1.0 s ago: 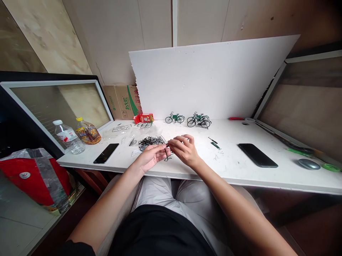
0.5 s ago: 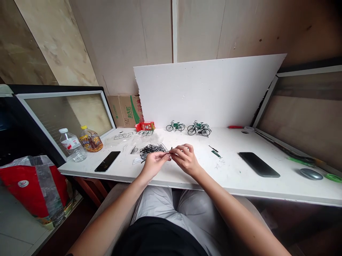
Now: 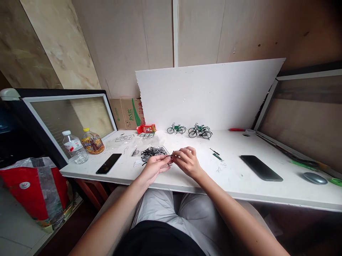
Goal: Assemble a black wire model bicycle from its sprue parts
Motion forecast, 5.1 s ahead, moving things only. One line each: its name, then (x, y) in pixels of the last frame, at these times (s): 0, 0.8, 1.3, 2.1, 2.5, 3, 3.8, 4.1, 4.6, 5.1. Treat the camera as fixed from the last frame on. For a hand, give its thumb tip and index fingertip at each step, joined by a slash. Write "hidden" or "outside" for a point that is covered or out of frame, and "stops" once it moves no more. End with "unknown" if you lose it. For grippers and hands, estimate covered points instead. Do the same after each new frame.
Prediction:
black plastic sprue frame with parts: (171, 158) (174, 158) (174, 160) (176, 165) (177, 166) (171, 169) (169, 158) (172, 159) (176, 165) (174, 169)
left hand: (171, 158)/(171, 157) (167, 155)/(165, 155) (166, 160)/(166, 155) (167, 160)/(169, 156) (168, 161)/(169, 158) (163, 152)/(164, 154) (169, 155)/(169, 158) (171, 157)/(171, 159) (170, 156)/(171, 158) (167, 154)/(167, 156)
right hand: (176, 158)/(173, 160) (173, 157)/(167, 152) (174, 157)/(167, 154) (180, 157)/(174, 152) (177, 158)/(173, 152) (167, 163)/(168, 153) (174, 155)/(172, 159) (176, 156)/(173, 159) (176, 156)/(173, 156) (171, 157)/(168, 156)

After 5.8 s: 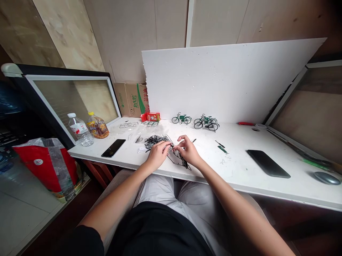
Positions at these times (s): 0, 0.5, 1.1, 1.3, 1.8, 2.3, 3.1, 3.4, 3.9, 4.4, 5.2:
black plastic sprue frame with parts: (179, 157) (169, 159) (178, 162) (183, 163) (171, 147) (176, 138) (164, 144) (166, 145) (168, 146) (167, 148) (168, 142)
left hand: (169, 146)/(173, 144) (170, 141)/(169, 142) (174, 147)/(176, 146) (177, 152)/(179, 150) (169, 144)/(167, 144) (169, 148)/(162, 146) (170, 142)/(168, 141) (168, 143)/(165, 144) (169, 145)/(168, 144) (170, 147)/(167, 146) (173, 145)/(165, 141)
right hand: (176, 146)/(179, 141) (176, 143)/(177, 141) (174, 142)/(174, 146) (174, 145)/(174, 149) (176, 141)/(173, 142) (169, 150)/(172, 150) (171, 149)/(168, 148) (176, 148)/(169, 150) (174, 147)/(172, 150) (168, 152)/(170, 152) (173, 143)/(175, 145)

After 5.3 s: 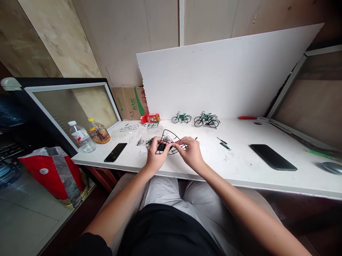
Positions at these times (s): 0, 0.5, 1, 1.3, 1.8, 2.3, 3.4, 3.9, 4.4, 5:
left hand: (172, 146)/(164, 142) (168, 141)/(162, 139) (166, 141)/(167, 141) (170, 143)/(169, 140) (170, 142)/(169, 141) (171, 143)/(170, 141) (170, 141)/(171, 141) (170, 142)/(171, 143) (172, 143)/(172, 144) (173, 144)/(173, 145)
right hand: (173, 143)/(175, 146) (175, 144)/(174, 146) (175, 143)/(175, 145) (175, 143)/(177, 146) (173, 146)/(175, 150) (172, 147)/(174, 151) (170, 149)/(172, 153) (171, 149)/(173, 154) stops

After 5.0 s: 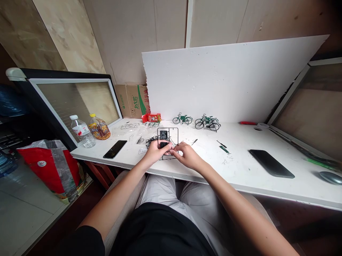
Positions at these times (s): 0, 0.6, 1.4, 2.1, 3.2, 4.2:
left hand: (174, 144)/(173, 145) (175, 145)/(173, 146) (175, 146)/(173, 147) (176, 148)/(173, 149) (167, 137)/(169, 142) (170, 141)/(171, 145)
right hand: (171, 151)/(172, 156) (171, 152)/(172, 157) (171, 153)/(172, 159) (171, 155)/(173, 161) (176, 146)/(173, 148) (178, 150)/(173, 153)

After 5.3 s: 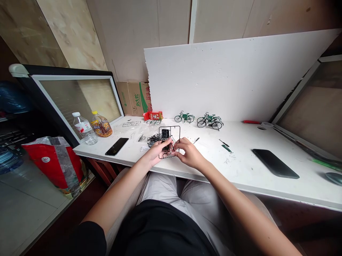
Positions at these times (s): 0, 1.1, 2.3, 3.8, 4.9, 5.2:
right hand: (174, 152)/(173, 153) (174, 153)/(173, 154) (174, 156)/(175, 158) (172, 150)/(172, 146) (177, 146)/(172, 144) (177, 146)/(172, 145)

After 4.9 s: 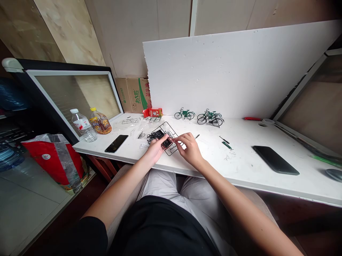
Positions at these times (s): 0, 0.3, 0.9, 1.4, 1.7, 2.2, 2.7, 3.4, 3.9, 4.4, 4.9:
black plastic sprue frame with parts: (166, 139) (167, 139) (167, 140) (167, 141) (167, 141) (168, 142) (167, 144) (168, 145) (168, 145) (167, 142) (164, 140)
right hand: (177, 142)/(172, 141) (177, 143)/(172, 142) (176, 145)/(170, 144) (175, 146)/(170, 145) (175, 147)/(170, 146) (174, 148)/(170, 148) (174, 149)/(169, 148) (173, 151)/(170, 150) (173, 150)/(170, 149) (174, 146)/(171, 145) (177, 145)/(170, 139)

